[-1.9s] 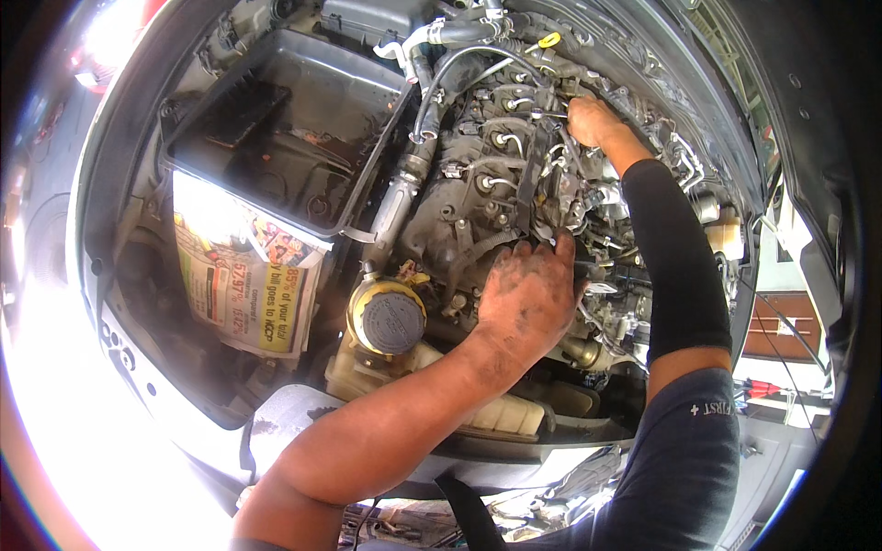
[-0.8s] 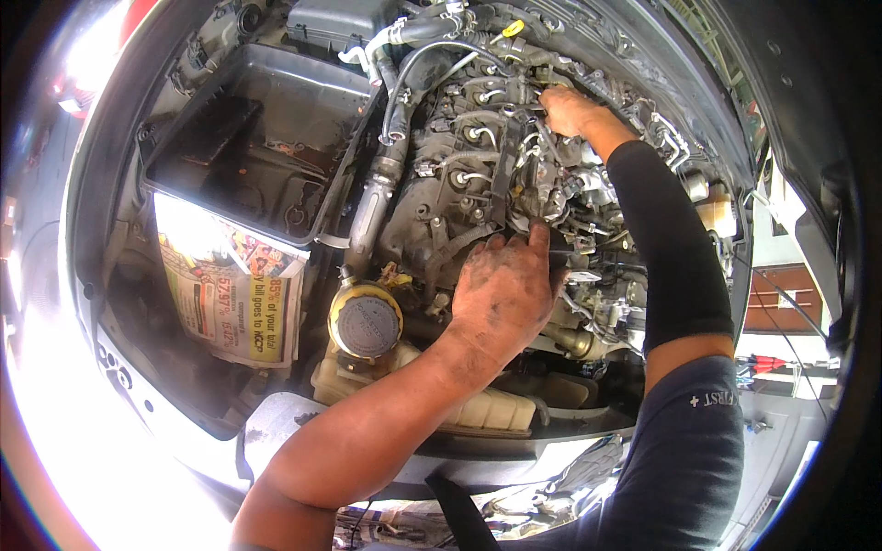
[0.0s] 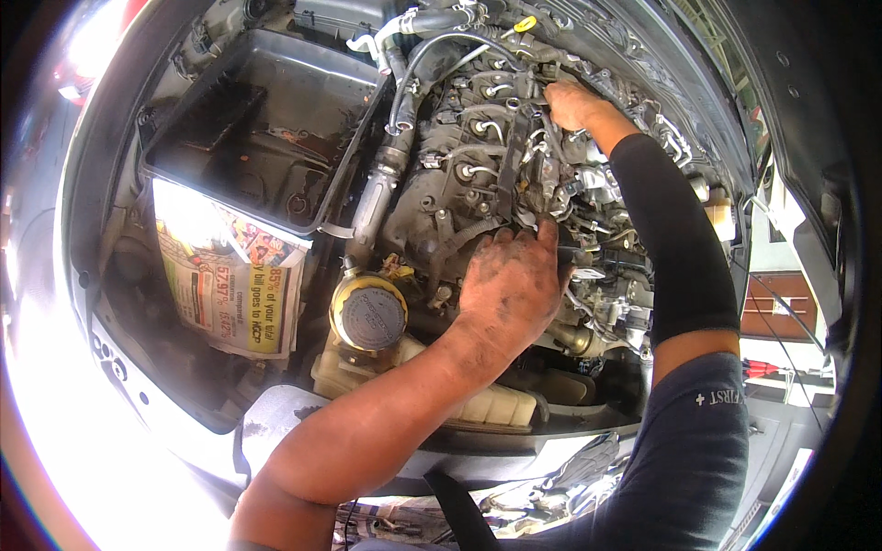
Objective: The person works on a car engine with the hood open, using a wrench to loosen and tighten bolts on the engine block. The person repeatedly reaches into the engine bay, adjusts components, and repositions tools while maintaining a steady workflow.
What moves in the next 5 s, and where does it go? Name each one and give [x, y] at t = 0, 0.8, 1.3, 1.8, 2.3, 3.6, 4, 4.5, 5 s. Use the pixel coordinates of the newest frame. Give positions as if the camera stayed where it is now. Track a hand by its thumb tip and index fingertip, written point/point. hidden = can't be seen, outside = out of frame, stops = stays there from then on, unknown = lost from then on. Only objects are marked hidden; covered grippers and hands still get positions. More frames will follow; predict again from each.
silver combination wrench: [546, 107] [547, 103] [610, 86] [586, 137] [593, 105] [608, 124] [575, 58] [612, 125] [604, 144]
right hand: [558, 112]/[555, 104] [560, 109]/[556, 105] [595, 66]/[595, 90] [567, 121]/[568, 121] [570, 89]/[564, 102] [583, 113]/[587, 115] [563, 56]/[573, 74] [591, 112]/[598, 101] [582, 125]/[583, 124]

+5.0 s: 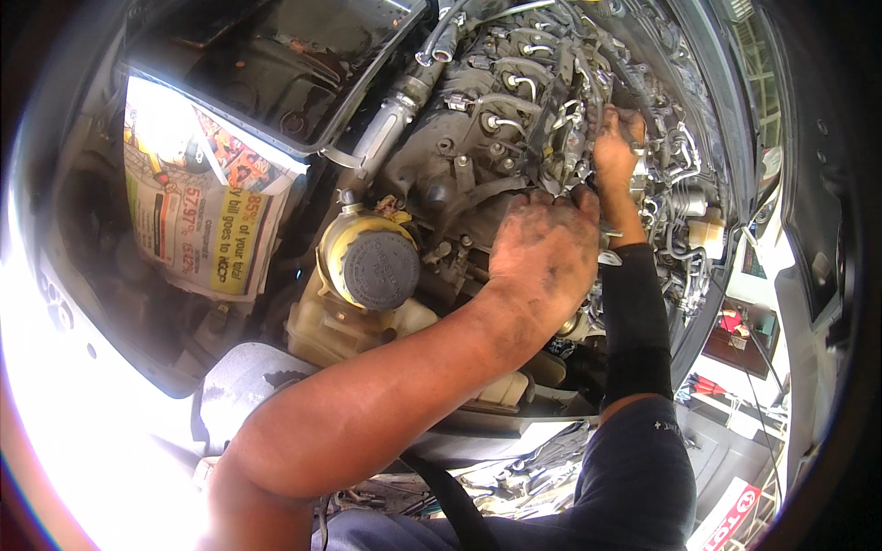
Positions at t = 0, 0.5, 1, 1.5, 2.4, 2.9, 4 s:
silver combination wrench: [626, 134] [620, 53] [638, 103] [622, 132] [655, 95] [614, 309] [586, 292]
left hand: [581, 250]/[576, 198] [586, 249]/[568, 199] [589, 243]/[570, 197] [590, 246]/[570, 194] [588, 248]/[572, 197] [577, 247]/[548, 185] [555, 64]/[546, 39]
right hand: [609, 109]/[609, 109] [601, 45]/[613, 58] [627, 85]/[628, 96] [606, 109]/[609, 106] [632, 86]/[645, 86] [617, 277]/[616, 272] [593, 271]/[595, 259]

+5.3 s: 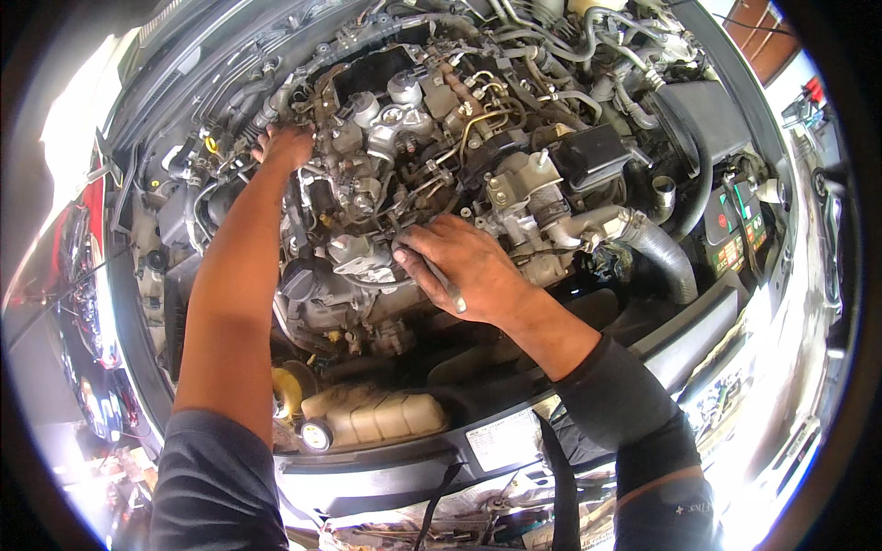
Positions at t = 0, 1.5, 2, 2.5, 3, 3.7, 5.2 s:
silver combination wrench: [434, 271] [423, 273] [419, 272] [422, 271] [416, 270] [414, 271] [409, 271]
left hand: [312, 131]/[296, 126] [308, 129]/[292, 123] [310, 128]/[294, 127] [295, 139]/[293, 129] stops
right hand: [406, 260]/[406, 241] [398, 262]/[398, 244] [399, 261]/[400, 246] [404, 261]/[406, 248] [402, 262]/[405, 251] [400, 265]/[405, 255] [398, 269]/[402, 260]

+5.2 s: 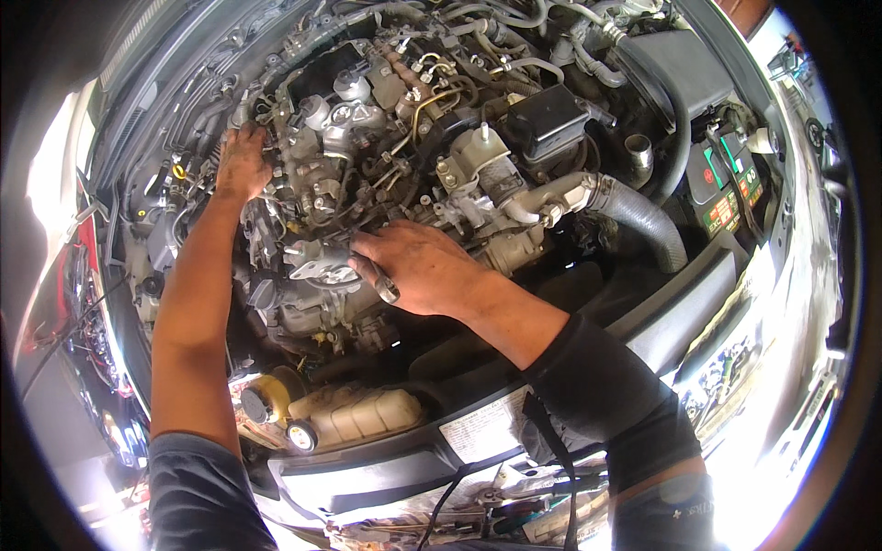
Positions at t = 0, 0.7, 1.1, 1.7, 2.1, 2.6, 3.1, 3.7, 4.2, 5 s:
silver combination wrench: [371, 267] [371, 266] [379, 266] [374, 263] [379, 264] [369, 264] [382, 257] [390, 238] [402, 207] [405, 60]
left hand: [265, 154]/[261, 136] [284, 189]/[267, 171] [276, 172]/[267, 169] [264, 167]/[260, 163] [267, 170]/[264, 166] [272, 178]/[264, 163] [287, 193]/[278, 177] [251, 361]/[240, 347] [326, 410]/[304, 389] [337, 413]/[316, 403]
right hand: [358, 267]/[365, 257] [359, 266]/[364, 255] [361, 263]/[368, 251] [359, 257]/[365, 248] [361, 263]/[367, 246] [357, 259]/[364, 248] [366, 256]/[372, 240] [361, 248]/[375, 221] [370, 217]/[373, 210] [360, 47]/[372, 74]

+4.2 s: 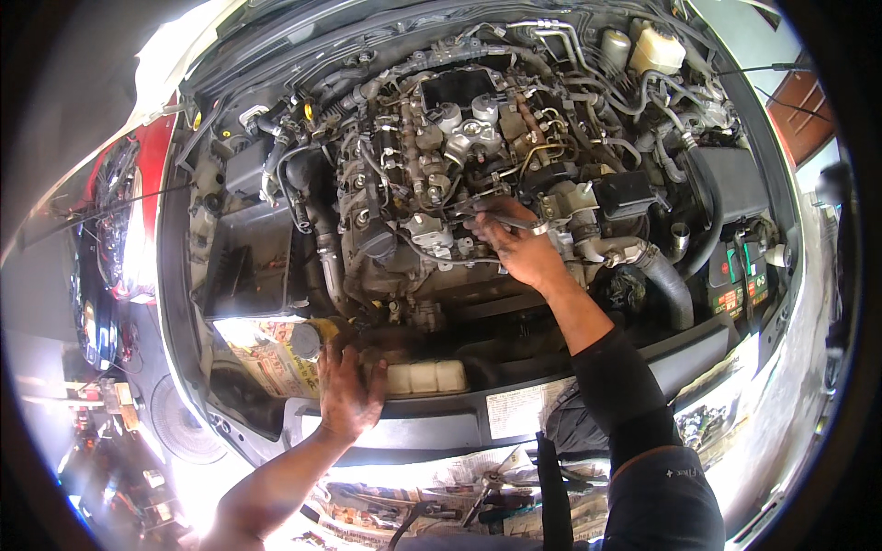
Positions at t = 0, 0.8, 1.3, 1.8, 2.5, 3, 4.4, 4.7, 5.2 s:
silver combination wrench: [504, 219] [559, 118] [648, 151] [671, 162] [665, 162] stops
left hand: [376, 365]/[360, 340] [381, 371]/[364, 357] [380, 369]/[365, 355] [375, 370]/[364, 353] [371, 372]/[357, 353] [367, 367]/[356, 350] [370, 369]/[362, 360] stops
right hand: [481, 217]/[478, 213] [536, 96]/[527, 115] [645, 129]/[623, 138] [674, 139]/[651, 142] [667, 138]/[645, 138] stops

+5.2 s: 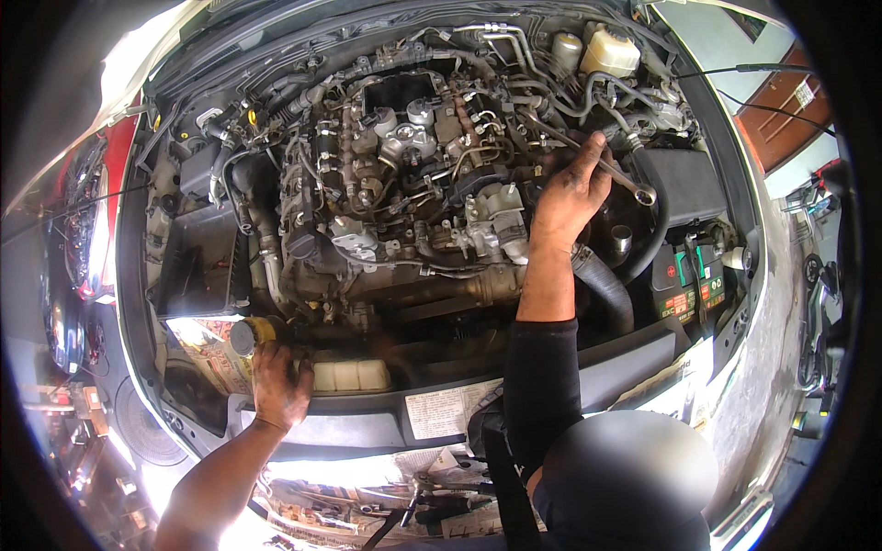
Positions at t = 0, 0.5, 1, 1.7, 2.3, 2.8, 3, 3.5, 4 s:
silver combination wrench: [594, 158] [495, 151] [391, 154] [407, 148] [374, 153] hidden hidden hidden hidden
left hand: [303, 365]/[295, 357] [310, 366]/[306, 354] [315, 361]/[306, 359] [315, 361]/[308, 356] [319, 362]/[311, 359] [380, 219]/[375, 187] [520, 118]/[529, 99] [357, 143]/[360, 127] [303, 175]/[304, 171]
right hand: [603, 135]/[578, 135] [495, 130]/[482, 150] [370, 143]/[392, 144] [391, 139]/[406, 150] [355, 146]/[379, 149] [348, 167]/[365, 154] [350, 171]/[359, 147] [333, 172]/[341, 156] [316, 199]/[321, 188]

